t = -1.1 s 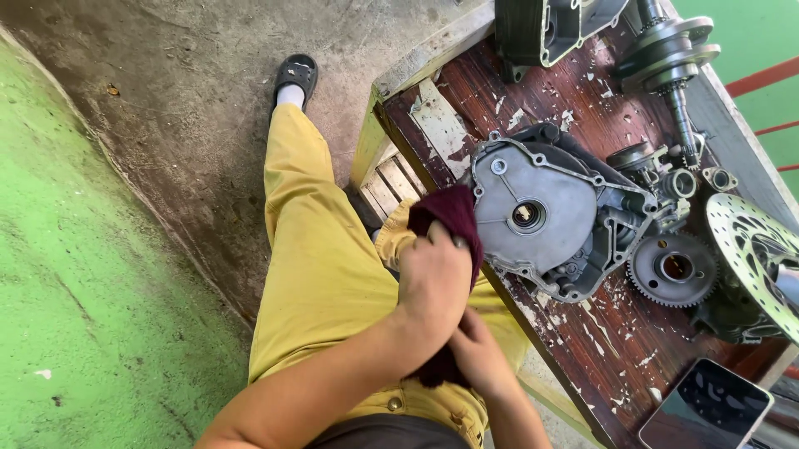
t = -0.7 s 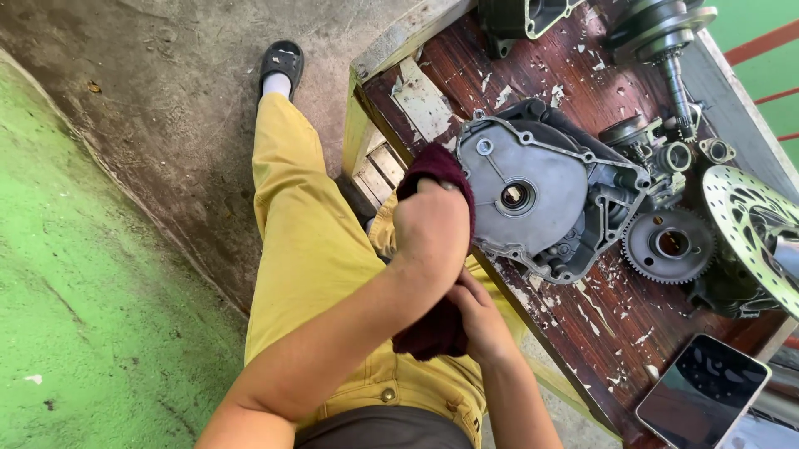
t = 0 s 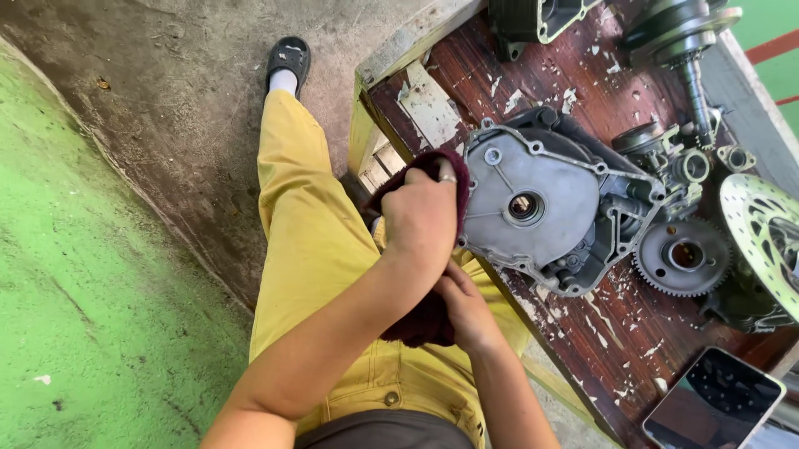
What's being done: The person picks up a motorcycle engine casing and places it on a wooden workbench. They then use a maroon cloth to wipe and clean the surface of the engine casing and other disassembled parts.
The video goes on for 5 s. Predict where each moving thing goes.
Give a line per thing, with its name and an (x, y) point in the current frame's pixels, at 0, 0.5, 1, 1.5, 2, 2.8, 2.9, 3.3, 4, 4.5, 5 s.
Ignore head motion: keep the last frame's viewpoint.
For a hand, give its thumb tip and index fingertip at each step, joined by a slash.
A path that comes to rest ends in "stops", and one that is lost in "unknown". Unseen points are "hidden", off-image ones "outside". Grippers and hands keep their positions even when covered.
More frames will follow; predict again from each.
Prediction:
maroon cloth: (431, 243) (433, 265) (443, 260) (426, 255) (425, 273) (422, 299) (419, 303) (401, 287) (369, 281) (373, 292) (378, 274)
left hand: (438, 193)/(431, 175) (426, 252)/(432, 224) (432, 258)/(433, 234) (420, 233)/(413, 226) (427, 288)/(429, 261) (410, 299)/(424, 257) (410, 301)/(425, 262) (392, 257)/(391, 234) (308, 270)/(312, 276) (340, 265)/(351, 268) (340, 238)/(349, 236)
right hand: (436, 280)/(425, 257) (420, 323)/(409, 305) (428, 338)/(416, 322) (421, 313)/(408, 297) (426, 353)/(417, 338) (414, 362)/(413, 350) (413, 367)/(414, 353) (396, 356)/(402, 338) (397, 350)/(391, 295) (382, 364)/(373, 316) (399, 343)/(399, 301)

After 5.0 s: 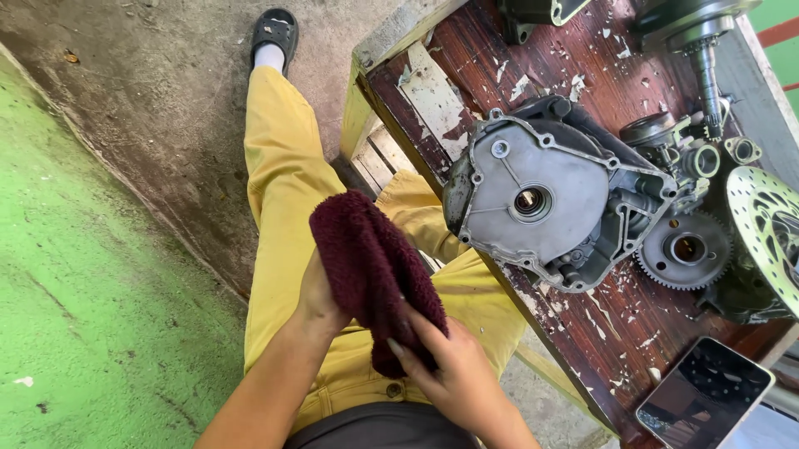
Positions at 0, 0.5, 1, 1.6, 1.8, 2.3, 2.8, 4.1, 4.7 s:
maroon cloth: (377, 277) (395, 264) (392, 255) (413, 249) (415, 258) (415, 249) (410, 247) (426, 253) (477, 204)
left hand: (336, 236)/(345, 234) (396, 248)/(407, 239) (418, 268)/(426, 251) (415, 262)/(427, 237) (413, 267)/(426, 242) (414, 259)/(427, 233) (410, 268)/(417, 238) (425, 262)/(440, 234) (474, 220)/(481, 201)
right hand: (400, 353)/(401, 308) (399, 349)/(404, 295) (397, 335)/(400, 295) (392, 329)/(391, 293) (390, 332)/(391, 301) (392, 327)/(392, 298) (392, 337)/(390, 306) (393, 340)/(391, 309) (416, 310)/(415, 282)

